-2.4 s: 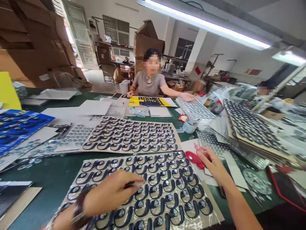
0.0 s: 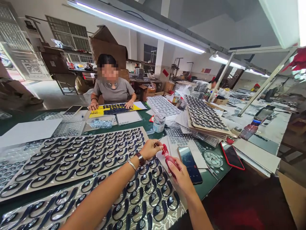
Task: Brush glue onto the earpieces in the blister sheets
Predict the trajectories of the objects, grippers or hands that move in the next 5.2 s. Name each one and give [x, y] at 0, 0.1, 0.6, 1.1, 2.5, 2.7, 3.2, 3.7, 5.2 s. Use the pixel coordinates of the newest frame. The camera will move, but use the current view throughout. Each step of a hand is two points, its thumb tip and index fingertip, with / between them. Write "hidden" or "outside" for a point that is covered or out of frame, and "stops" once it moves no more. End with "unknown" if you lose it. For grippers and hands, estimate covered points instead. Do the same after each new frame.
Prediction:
red glue squeeze bottle: [171, 164] [171, 164] [170, 171] [171, 164] [127, 166] [95, 170] [38, 183] [27, 191] [29, 199]
metal tweezers: [157, 144] [157, 146] [156, 142] hidden hidden outside outside outside outside
right hand: [169, 162]/[167, 161] [169, 162]/[166, 161] [169, 166]/[167, 165] [169, 161]/[167, 160] [125, 164]/[125, 161] [99, 159]/[92, 173] [36, 175]/[34, 193] [16, 192]/[23, 201] [9, 210]/[20, 211]

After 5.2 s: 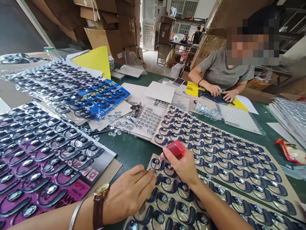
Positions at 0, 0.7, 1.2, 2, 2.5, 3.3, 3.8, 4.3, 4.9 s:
red glue squeeze bottle: [174, 151] [175, 150] [175, 150] [175, 152] [174, 155] [174, 155] [178, 152] [178, 151] [172, 163]
metal tweezers: [153, 171] [153, 169] [152, 167] [139, 169] [137, 160] [137, 155] [139, 166] [138, 170] [149, 180]
left hand: [150, 188]/[159, 181] [146, 180]/[158, 179] [147, 175]/[157, 175] [148, 167]/[156, 167] [147, 160]/[152, 162] [146, 156]/[150, 158] [147, 165]/[155, 165] [145, 167]/[156, 166] [144, 203]/[153, 194]
right hand: [166, 150]/[167, 154] [166, 150]/[167, 154] [167, 150]/[168, 155] [167, 152]/[167, 158] [164, 158]/[166, 155] [165, 156]/[167, 156] [168, 153]/[170, 156] [168, 151]/[170, 153] [162, 164]/[164, 163]

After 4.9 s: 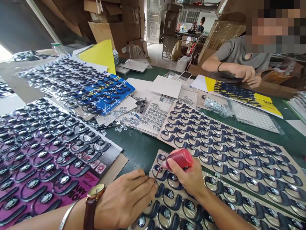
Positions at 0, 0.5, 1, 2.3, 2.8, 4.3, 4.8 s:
red glue squeeze bottle: [179, 160] [178, 160] [178, 159] [181, 159] [181, 160] [174, 174] [174, 173]
metal tweezers: [156, 176] [156, 177] [157, 176] [156, 175] [149, 179] [147, 198] [147, 198]
left hand: [151, 198]/[160, 190] [151, 203]/[159, 192] [151, 201]/[160, 190] [148, 193]/[160, 188] [146, 183]/[158, 183] outside/[150, 216] outside/[150, 215]
right hand: [169, 161]/[170, 159] [168, 163]/[170, 160] [169, 162]/[171, 160] [172, 159]/[174, 163] [172, 160]/[173, 163] [164, 176]/[164, 173] [163, 176]/[165, 173]

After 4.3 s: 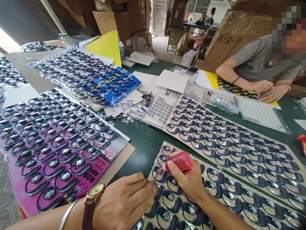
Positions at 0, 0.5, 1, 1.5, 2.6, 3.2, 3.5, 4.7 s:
red glue squeeze bottle: [179, 162] [179, 162] [181, 161] [181, 161] [180, 169] [179, 173] [175, 175] [179, 174]
metal tweezers: [154, 180] [154, 180] [155, 179] [155, 178] [134, 176] [146, 201] stops
left hand: [148, 207]/[157, 195] [149, 205]/[157, 195] [148, 205]/[157, 194] [148, 204]/[157, 194] [145, 175]/[154, 175] outside/[149, 217] outside/[148, 218] outside/[148, 216]
right hand: [169, 164]/[169, 161] [168, 163]/[170, 162] [171, 162]/[172, 162] [172, 161]/[173, 162] [168, 171]/[170, 165] [169, 175]/[169, 171] [164, 177]/[165, 173] [168, 175]/[168, 172]

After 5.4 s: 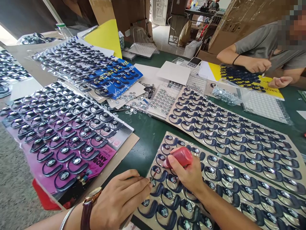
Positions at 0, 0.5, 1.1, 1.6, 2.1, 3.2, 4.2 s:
red glue squeeze bottle: [179, 158] [179, 158] [177, 160] [176, 170] [179, 170] [174, 174] [176, 174]
metal tweezers: [151, 179] [150, 179] [144, 182] [130, 176] [142, 201] [143, 202] [139, 201]
left hand: [142, 204]/[154, 191] [141, 201]/[154, 190] [139, 189]/[154, 184] [141, 175]/[150, 176] [132, 228]/[147, 211] outside/[148, 213] [131, 211]/[146, 205]
right hand: [169, 159]/[170, 158] [170, 158]/[171, 162] [168, 161]/[169, 163] [163, 173]/[166, 167] [169, 169]/[170, 165] [164, 174]/[165, 173] [166, 174]/[167, 176]

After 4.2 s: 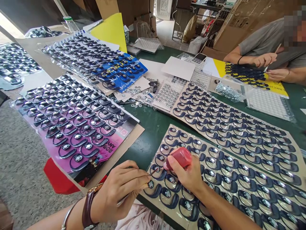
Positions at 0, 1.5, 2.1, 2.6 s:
red glue squeeze bottle: [179, 159] [175, 176] [169, 178] [172, 175]
metal tweezers: [146, 179] [136, 204] [139, 202] [139, 201]
left hand: [139, 186]/[153, 182] [125, 221]/[140, 215] [128, 227]/[143, 215] [127, 224]/[142, 216]
right hand: [170, 159]/[170, 161] [164, 176]/[166, 172] [158, 180]/[160, 176] [162, 176]/[164, 172]

